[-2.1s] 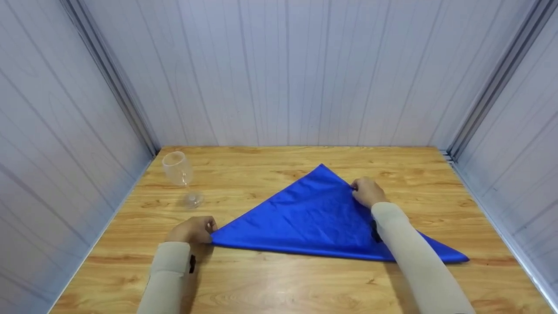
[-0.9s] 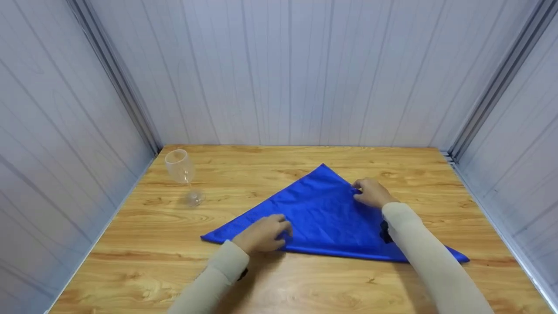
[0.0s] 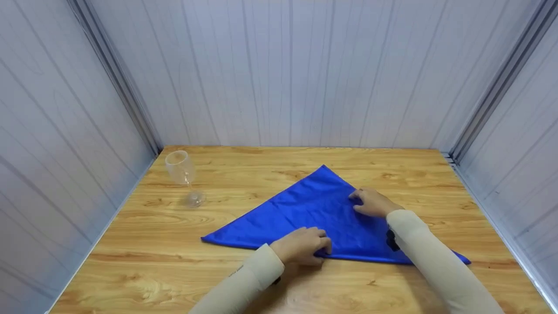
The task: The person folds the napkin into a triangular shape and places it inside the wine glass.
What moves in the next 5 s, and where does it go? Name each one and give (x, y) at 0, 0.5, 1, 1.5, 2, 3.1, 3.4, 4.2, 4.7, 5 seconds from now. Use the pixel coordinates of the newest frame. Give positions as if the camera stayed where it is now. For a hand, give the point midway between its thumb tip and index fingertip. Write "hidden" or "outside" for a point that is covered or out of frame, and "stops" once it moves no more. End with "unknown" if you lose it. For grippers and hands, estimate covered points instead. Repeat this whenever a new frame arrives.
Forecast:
blue satin napkin: (331, 221) (331, 221) (332, 218) (335, 207) (335, 204) (334, 199) stops
left hand: (323, 255) (325, 254) (324, 247) (321, 240) (320, 238) (310, 225) (308, 221) (301, 211) (298, 207) (299, 207)
right hand: (349, 201) (350, 201) (351, 200) (354, 192) (354, 190) (357, 191) (357, 192) (358, 193) (360, 197) (361, 198)

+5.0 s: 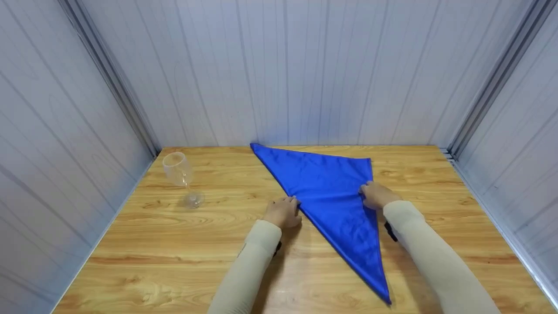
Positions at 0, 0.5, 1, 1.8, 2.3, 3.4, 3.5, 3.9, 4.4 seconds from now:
blue satin napkin: (335, 194) (332, 194) (329, 196) (323, 200) stops
left hand: (297, 206) (297, 200) (294, 200) (290, 199) (290, 199) (290, 200) (289, 200) (289, 198) (286, 196)
right hand: (360, 196) (357, 199) (355, 202) (351, 208) (359, 186) (366, 191) (367, 195) (369, 201) (368, 208)

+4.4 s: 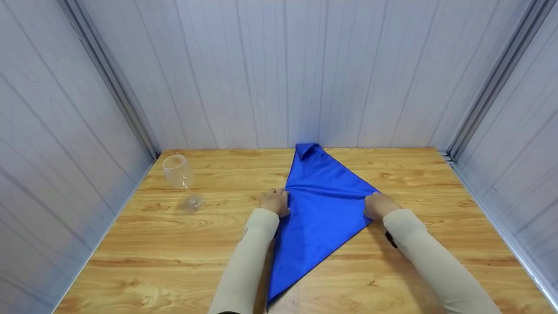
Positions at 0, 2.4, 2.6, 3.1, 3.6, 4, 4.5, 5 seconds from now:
right hand: (367, 210) (361, 223) (361, 212) (350, 190) (350, 191) (352, 195) (354, 201) (358, 207)

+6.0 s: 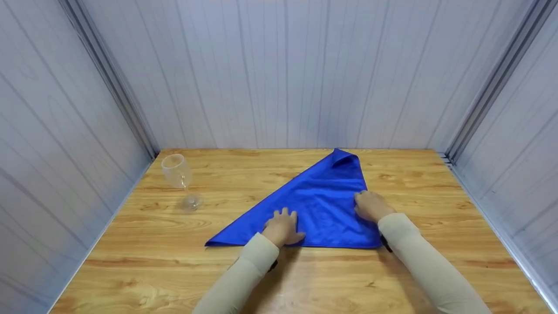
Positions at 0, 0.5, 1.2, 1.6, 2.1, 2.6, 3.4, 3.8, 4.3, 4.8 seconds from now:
left hand: (297, 222) (295, 218) (291, 213) (289, 210) (289, 210) (291, 210) (289, 211) (288, 210) (281, 208) (282, 212)

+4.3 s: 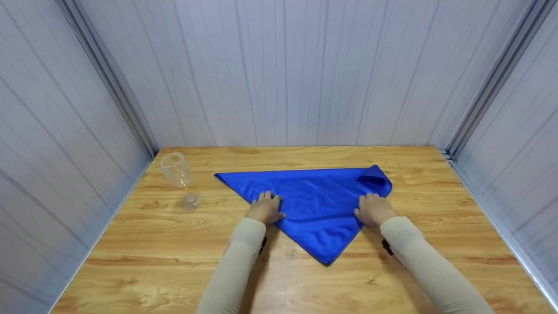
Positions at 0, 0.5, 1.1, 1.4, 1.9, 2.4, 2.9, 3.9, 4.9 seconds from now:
left hand: (280, 206) (281, 210) (281, 212) (280, 214) (281, 214) (281, 214) (281, 214) (281, 214) (288, 224)
right hand: (357, 203) (356, 205) (356, 208) (357, 208) (365, 195) (373, 190) (374, 190) (362, 197) (343, 215)

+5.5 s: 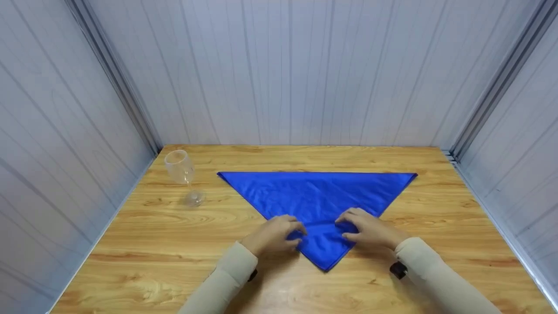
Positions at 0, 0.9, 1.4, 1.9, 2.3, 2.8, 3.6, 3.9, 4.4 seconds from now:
left hand: (301, 237) (315, 265) (318, 265) (318, 263) (319, 262) stops
right hand: (336, 228) (330, 259) stops

